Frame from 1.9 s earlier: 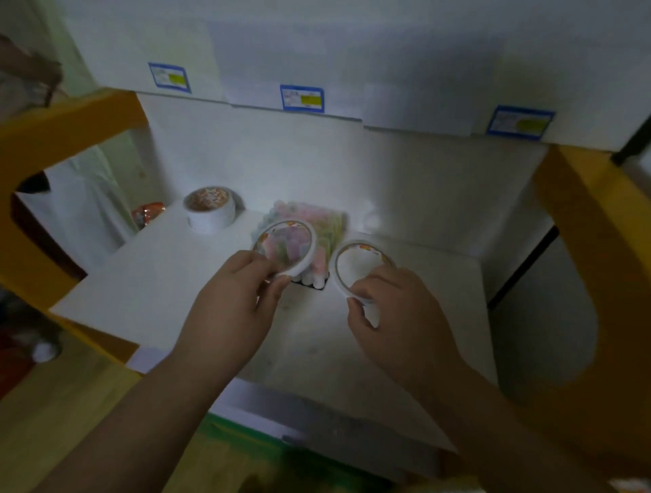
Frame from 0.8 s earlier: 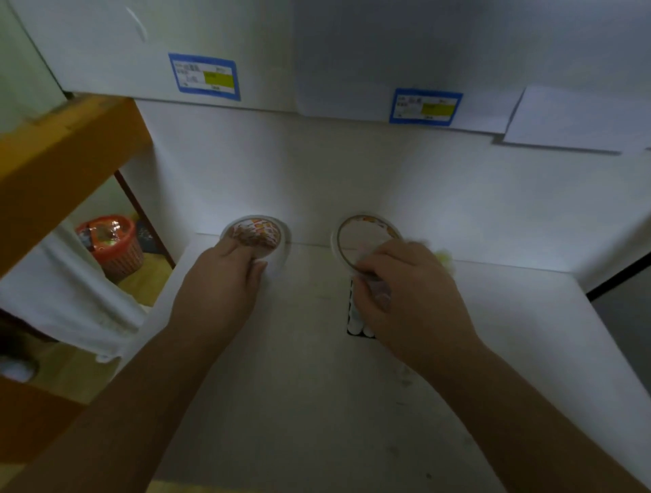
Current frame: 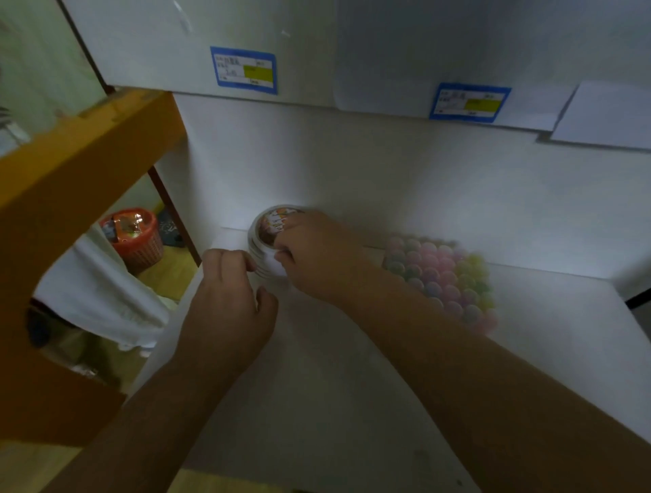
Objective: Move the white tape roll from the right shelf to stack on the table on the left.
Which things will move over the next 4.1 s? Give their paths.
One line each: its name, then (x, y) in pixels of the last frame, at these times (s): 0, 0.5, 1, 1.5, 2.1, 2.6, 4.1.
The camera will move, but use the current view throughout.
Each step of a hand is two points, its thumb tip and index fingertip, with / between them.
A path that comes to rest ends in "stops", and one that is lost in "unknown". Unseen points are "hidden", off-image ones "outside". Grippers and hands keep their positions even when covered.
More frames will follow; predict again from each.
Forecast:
left hand: (261, 291)/(249, 270) (264, 289)/(253, 269) (267, 284)/(256, 260) (416, 291)/(416, 256) outside unknown
right hand: (278, 246)/(281, 250) (272, 246)/(277, 250) (279, 256)/(278, 236) (480, 309)/(471, 292) outside unknown

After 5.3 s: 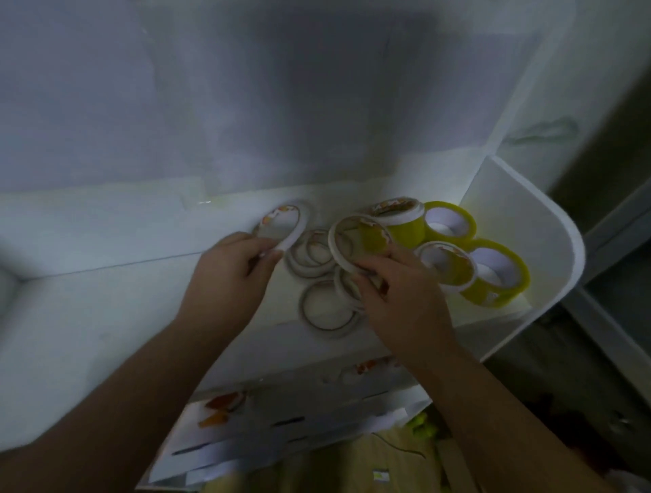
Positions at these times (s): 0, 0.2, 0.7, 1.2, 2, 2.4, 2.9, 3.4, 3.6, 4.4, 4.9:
white tape roll: (280, 229) (233, 249) (39, 368) outside outside outside outside outside outside hidden hidden
white tape roll: (361, 244) (314, 250) (131, 355) outside outside outside outside outside outside outside outside
left hand: (276, 249)/(276, 251) (227, 275)/(232, 277) outside/(12, 434) outside outside outside outside outside outside outside outside
right hand: (357, 273)/(358, 260) (313, 279)/(313, 265) (141, 387)/(143, 374) outside outside outside outside outside outside outside outside

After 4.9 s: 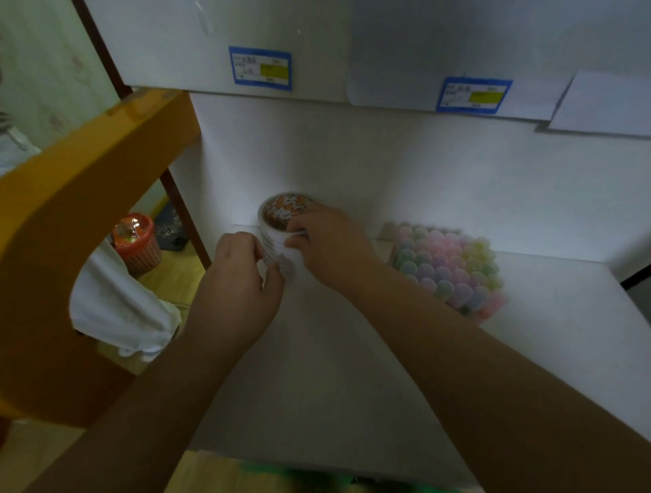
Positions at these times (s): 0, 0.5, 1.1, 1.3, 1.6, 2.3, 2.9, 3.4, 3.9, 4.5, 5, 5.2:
left hand: (274, 265)/(259, 260) (289, 252)/(274, 246) (505, 314)/(507, 285) outside outside outside outside outside outside outside outside outside
right hand: (288, 237)/(286, 233) (304, 240)/(303, 215) (584, 353)/(590, 322) outside outside outside outside outside outside outside outside outside

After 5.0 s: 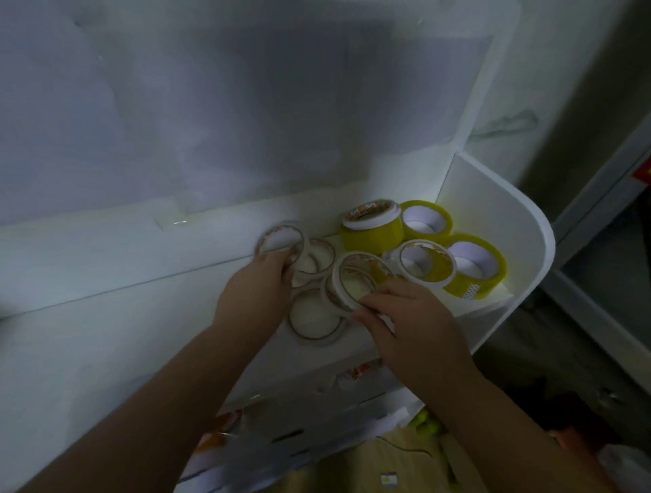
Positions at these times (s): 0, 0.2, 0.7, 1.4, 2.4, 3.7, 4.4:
white tape roll: (281, 248) (254, 261) (89, 352) hidden hidden outside outside
white tape roll: (364, 282) (341, 273) (197, 305) outside outside outside outside
left hand: (291, 267)/(288, 272) (256, 282)/(257, 284) (93, 397)/(92, 396) unknown
right hand: (359, 305)/(360, 306) (332, 304)/(335, 298) (181, 350)/(194, 338) unknown

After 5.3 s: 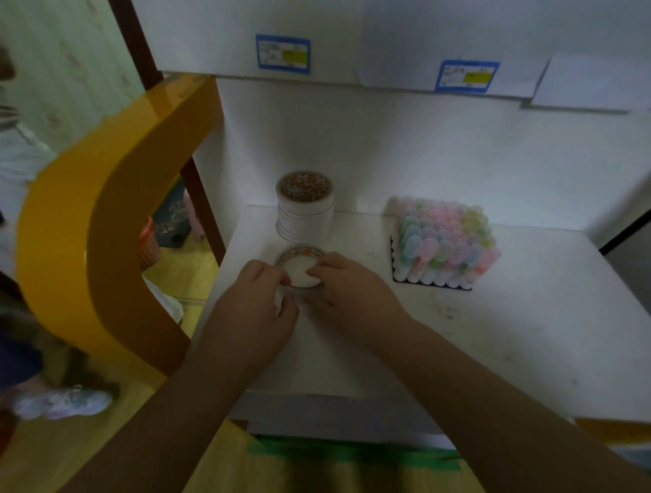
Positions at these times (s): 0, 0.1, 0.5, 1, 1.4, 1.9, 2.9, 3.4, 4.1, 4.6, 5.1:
left hand: (289, 295)/(288, 281) (303, 294)/(301, 276) (448, 305)/(449, 273) outside outside outside outside outside outside outside outside
right hand: (308, 294)/(306, 271) (327, 293)/(327, 268) (521, 318)/(519, 298) outside outside outside outside outside outside outside outside

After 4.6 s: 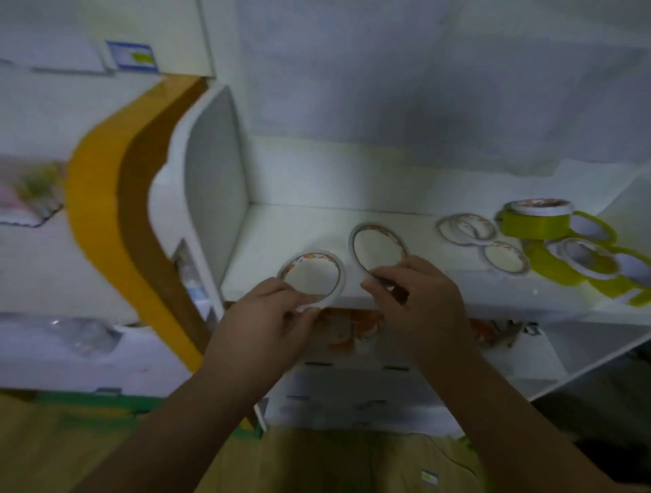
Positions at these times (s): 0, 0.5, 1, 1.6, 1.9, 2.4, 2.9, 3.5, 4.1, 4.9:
white tape roll: (310, 281) (58, 372) outside outside outside outside outside outside hidden hidden
white tape roll: (378, 251) (132, 359) outside outside outside outside outside outside outside outside
left hand: (315, 308)/(314, 304) (53, 416)/(41, 430) outside outside outside outside outside outside outside outside
right hand: (369, 280)/(374, 272) (115, 404)/(136, 384) outside outside outside outside outside outside outside outside

